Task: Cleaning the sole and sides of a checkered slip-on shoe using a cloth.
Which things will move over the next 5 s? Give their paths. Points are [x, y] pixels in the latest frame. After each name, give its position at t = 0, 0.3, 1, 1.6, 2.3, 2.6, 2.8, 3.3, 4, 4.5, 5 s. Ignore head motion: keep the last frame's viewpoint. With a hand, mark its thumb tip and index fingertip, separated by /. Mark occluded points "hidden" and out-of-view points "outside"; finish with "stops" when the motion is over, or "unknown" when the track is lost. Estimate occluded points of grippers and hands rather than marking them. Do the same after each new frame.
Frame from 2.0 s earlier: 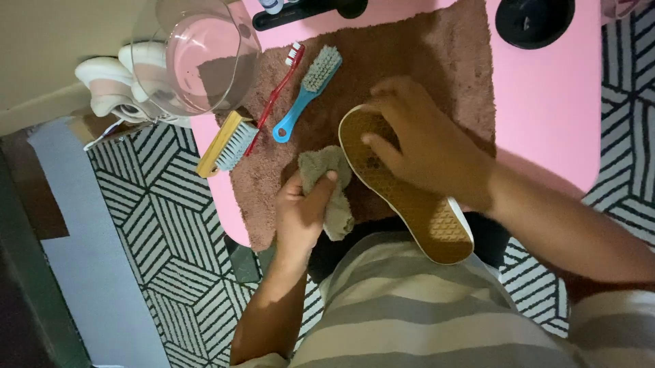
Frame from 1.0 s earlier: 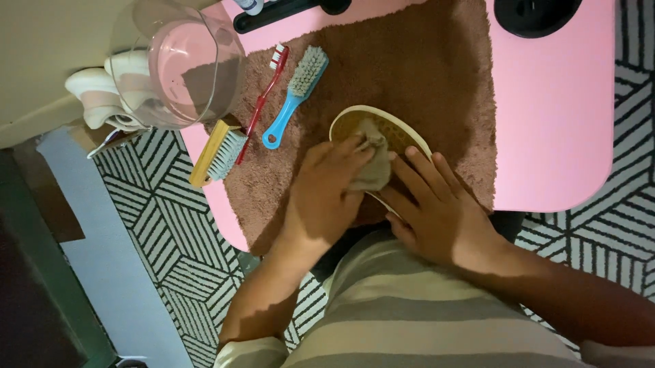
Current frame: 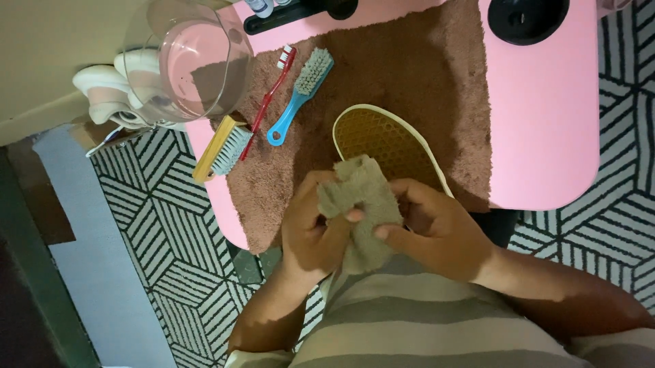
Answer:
beige cleaning cloth: [362, 206] [370, 195] [377, 181] [353, 202] [380, 171] [388, 178] [387, 191] [356, 232] [355, 183] [356, 176] [359, 176]
left hand: [356, 206]/[352, 209] [352, 211]/[356, 193] [347, 211]/[340, 199] [322, 236]/[295, 175] [339, 211]/[323, 168] [351, 220]/[341, 188] [350, 227]/[334, 201] [349, 252]/[330, 216] [268, 192]/[267, 182] [269, 182]/[266, 179] [268, 169]/[269, 171]
right hand: [379, 230]/[368, 201] [382, 222]/[380, 178] [393, 205]/[396, 162] [415, 197]/[403, 178] [423, 212]/[421, 203] [436, 228]/[417, 217] [429, 262]/[415, 235] [386, 179]/[362, 199] [421, 131]/[421, 118] [439, 124]/[440, 108] [439, 124]/[439, 111]

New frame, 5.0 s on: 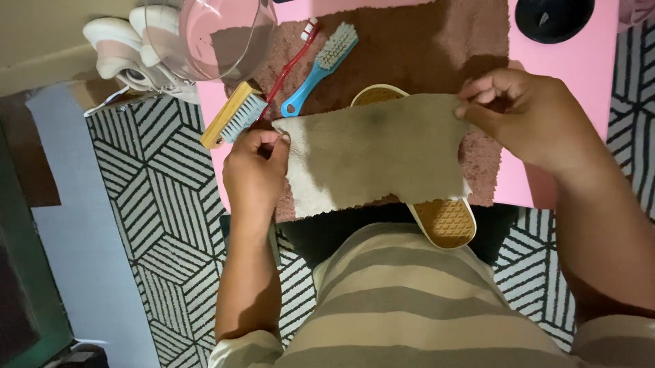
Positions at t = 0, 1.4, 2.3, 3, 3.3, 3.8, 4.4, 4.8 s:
beige cleaning cloth: [372, 155] [327, 74] [385, 163] [394, 216] [384, 186] [405, 128] [392, 169] [372, 181]
left hand: [281, 140]/[282, 142] [144, 90]/[123, 73] [267, 246]/[282, 243] [360, 198]/[370, 185] [332, 191]/[332, 183] [336, 170]/[342, 156] [388, 217]/[394, 203] [369, 218]/[356, 214]
right hand: [459, 110]/[460, 97] [546, 12]/[547, 8] [550, 18]/[545, 42] [410, 204]/[365, 197] [427, 218]/[438, 194] [466, 178]/[456, 142] [415, 229]/[405, 204] [388, 180]/[387, 172]

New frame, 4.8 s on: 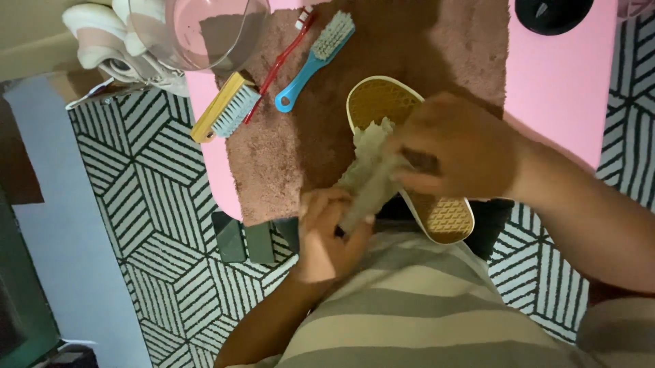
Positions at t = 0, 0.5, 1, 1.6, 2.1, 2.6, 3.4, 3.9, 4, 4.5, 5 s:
checkered slip-on shoe with gum sole: [414, 162] [414, 162] [414, 162] [414, 162] [414, 162] [414, 162] [415, 154] [417, 155] [421, 159] [421, 173] [424, 165]
beige cleaning cloth: [370, 176] [362, 169] [351, 195] [350, 193] [375, 195] [371, 198] [381, 123] [402, 113] [417, 125] [439, 137] [431, 127]
left hand: [368, 214]/[354, 210] [373, 205]/[353, 176] [328, 193]/[313, 153] [359, 217]/[337, 150] [348, 264]/[357, 192] [368, 208]/[366, 176] [386, 134]/[382, 108] [383, 119]/[406, 81] [395, 135]/[420, 96] [413, 151]/[454, 101] [403, 145]/[438, 104]
right hand: [388, 175]/[387, 166] [380, 193]/[380, 165] [390, 202]/[383, 192] [386, 185]/[364, 166] [397, 191]/[396, 181] [400, 198]/[395, 184] [390, 182]/[426, 118] [390, 180]/[437, 105] [391, 182]/[438, 106] [391, 185]/[457, 110] [402, 195]/[447, 120]

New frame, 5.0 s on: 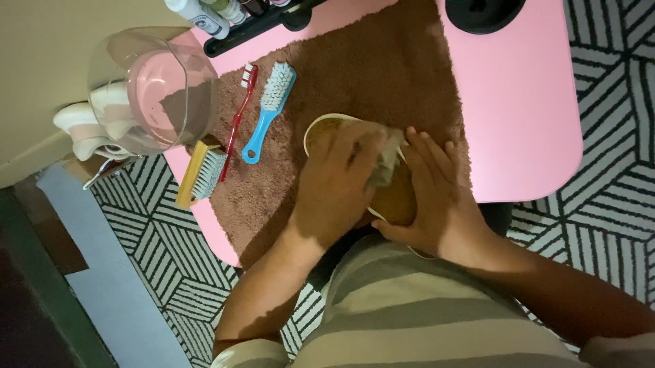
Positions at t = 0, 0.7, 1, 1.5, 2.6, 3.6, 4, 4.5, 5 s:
checkered slip-on shoe with gum sole: [389, 194] [393, 193] [383, 183] stops
beige cleaning cloth: [385, 157] [379, 181] [327, 148] [333, 172] [352, 203] [336, 176] [358, 186] [368, 155] [358, 214]
left hand: [365, 177]/[383, 137] [374, 187]/[378, 159] [321, 159]/[319, 120] [345, 175]/[332, 148] [334, 212]/[350, 194] [331, 193]/[330, 155] [347, 210]/[355, 176] [360, 157]/[361, 135] [363, 229]/[365, 196]

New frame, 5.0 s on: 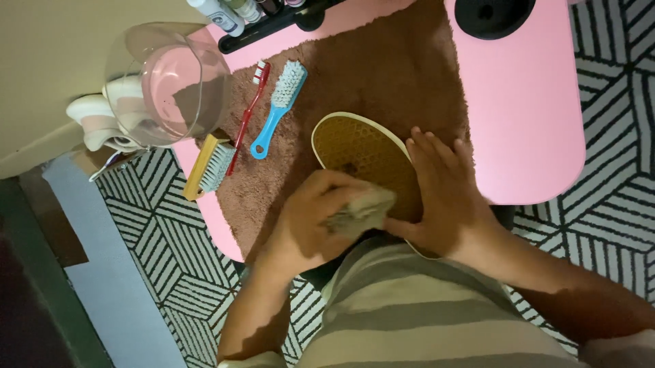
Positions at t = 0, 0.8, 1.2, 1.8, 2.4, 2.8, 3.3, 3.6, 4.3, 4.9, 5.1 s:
checkered slip-on shoe with gum sole: [387, 179] [374, 196] [406, 207] [435, 148] [400, 140] [389, 129] [384, 124] [391, 125] [386, 114] [395, 127] [386, 124]
beige cleaning cloth: [364, 209] [322, 243] [310, 241] [284, 186] [304, 150] [313, 139] [314, 149] [368, 144] [393, 144] [371, 125] [325, 94]
left hand: [369, 223]/[371, 191] [321, 255]/[329, 239] [307, 254]/[317, 223] [284, 194]/[282, 152] [306, 160]/[294, 145] [320, 147]/[310, 133] [323, 166]/[313, 133] [364, 151]/[362, 131] [393, 149]/[393, 127] [370, 137]/[378, 101] [326, 106]/[312, 73]
right hand: [382, 224]/[410, 143] [318, 148]/[339, 141] [442, 163]/[413, 84] [534, 197]/[574, 140] [468, 209]/[514, 175] [443, 180]/[473, 158] [403, 179]/[430, 139] [406, 179]/[430, 141] [405, 180]/[426, 148] stops

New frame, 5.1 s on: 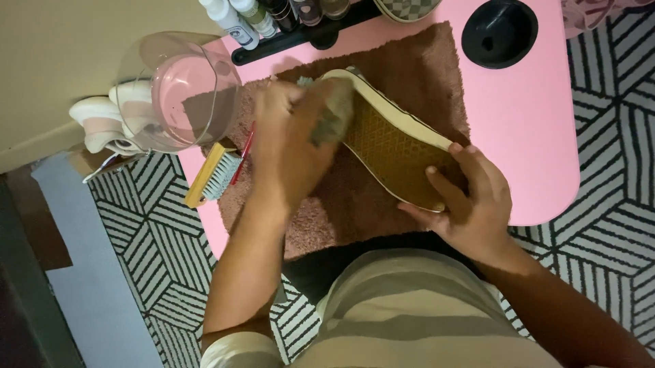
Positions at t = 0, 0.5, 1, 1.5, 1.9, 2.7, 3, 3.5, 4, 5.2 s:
checkered slip-on shoe with gum sole: [389, 143] [389, 143] [388, 142] [387, 142] [406, 145] [387, 143] [390, 142] [389, 137] [394, 137] [391, 133]
beige cleaning cloth: [334, 112] [335, 102] [359, 113] [334, 97] [387, 138] [335, 138] [320, 114] [386, 192] [379, 164] [391, 163]
left hand: [333, 124]/[323, 92] [336, 121]/[328, 97] [360, 129]/[368, 94] [336, 112]/[335, 79] [381, 151]/[394, 131] [341, 160]/[327, 126] [327, 130]/[312, 97] [377, 205]/[380, 178] [371, 172]/[379, 147] [380, 168]/[398, 149]

